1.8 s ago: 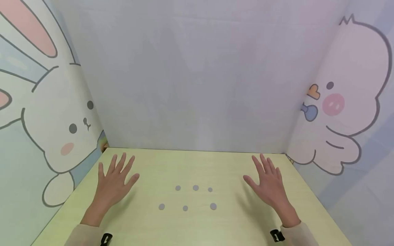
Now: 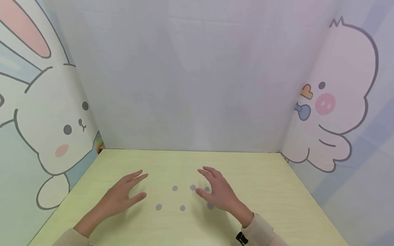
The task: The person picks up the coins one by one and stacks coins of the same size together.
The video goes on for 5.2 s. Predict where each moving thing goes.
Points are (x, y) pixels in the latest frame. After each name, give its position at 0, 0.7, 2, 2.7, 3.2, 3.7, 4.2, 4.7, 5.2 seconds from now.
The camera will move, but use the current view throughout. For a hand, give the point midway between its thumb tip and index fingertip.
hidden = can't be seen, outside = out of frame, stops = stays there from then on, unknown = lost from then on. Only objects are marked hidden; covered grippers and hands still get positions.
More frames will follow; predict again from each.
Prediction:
large silver coin: (159, 207) (159, 207) (159, 207) (159, 207) (159, 207) (157, 206) (153, 204) (149, 203) (149, 203)
left hand: (144, 187) (148, 197) (153, 209) (154, 211) (154, 211) (154, 211) (150, 208) (146, 206) (145, 206)
right hand: (198, 182) (183, 195) (166, 209) (163, 210) (160, 210) (157, 209) (153, 207) (150, 205) (149, 205)

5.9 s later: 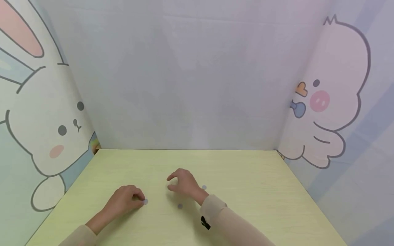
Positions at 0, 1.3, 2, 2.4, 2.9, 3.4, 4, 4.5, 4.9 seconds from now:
medium silver coin: (172, 187) (172, 187) (172, 187) (173, 188) (172, 188) (164, 192) (159, 196) (152, 200) (147, 201)
right hand: (167, 187) (171, 190) (171, 190) (170, 191) (170, 191) (163, 195) (157, 200) (150, 203) (145, 205)

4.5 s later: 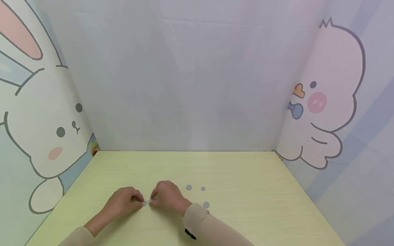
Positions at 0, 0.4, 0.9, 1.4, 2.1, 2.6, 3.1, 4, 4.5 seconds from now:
right hand: (149, 204) (144, 206) (142, 207) (142, 206) (144, 207) (143, 207) (143, 207) (144, 207) (156, 196)

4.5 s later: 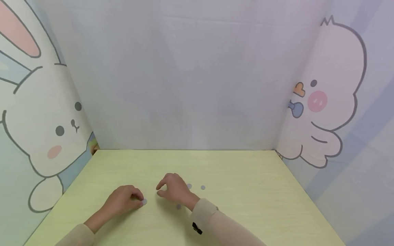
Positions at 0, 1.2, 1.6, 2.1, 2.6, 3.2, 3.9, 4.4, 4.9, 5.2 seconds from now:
small silver coin: (179, 206) (179, 206) (179, 206) (178, 207) (177, 206) (175, 202) stops
right hand: (155, 194) (180, 206) (180, 209) (177, 209) (176, 209) (174, 205) (172, 203) stops

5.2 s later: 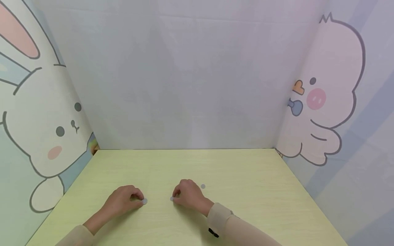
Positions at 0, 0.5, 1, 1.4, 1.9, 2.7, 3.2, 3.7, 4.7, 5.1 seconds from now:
left hand: (142, 205) (141, 204) (150, 201) (162, 201) (167, 202) (170, 202) stops
right hand: (172, 202) (172, 202) (172, 202) (172, 202) (172, 202) (172, 202) (172, 202) (176, 200) (204, 186) (203, 188)

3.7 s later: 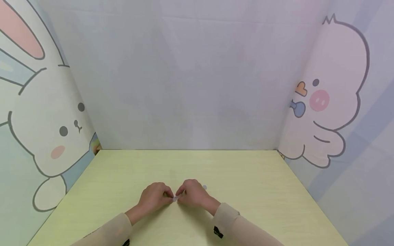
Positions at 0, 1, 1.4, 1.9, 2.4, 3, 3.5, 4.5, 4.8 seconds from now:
small silver coin: (205, 187) (205, 187) (205, 187) (204, 187) (204, 187) (204, 187) (204, 188) (189, 194) (184, 195)
right hand: (178, 200) (206, 187) (205, 189) (204, 189) (204, 190) (203, 190) (204, 190) (190, 196) (185, 198)

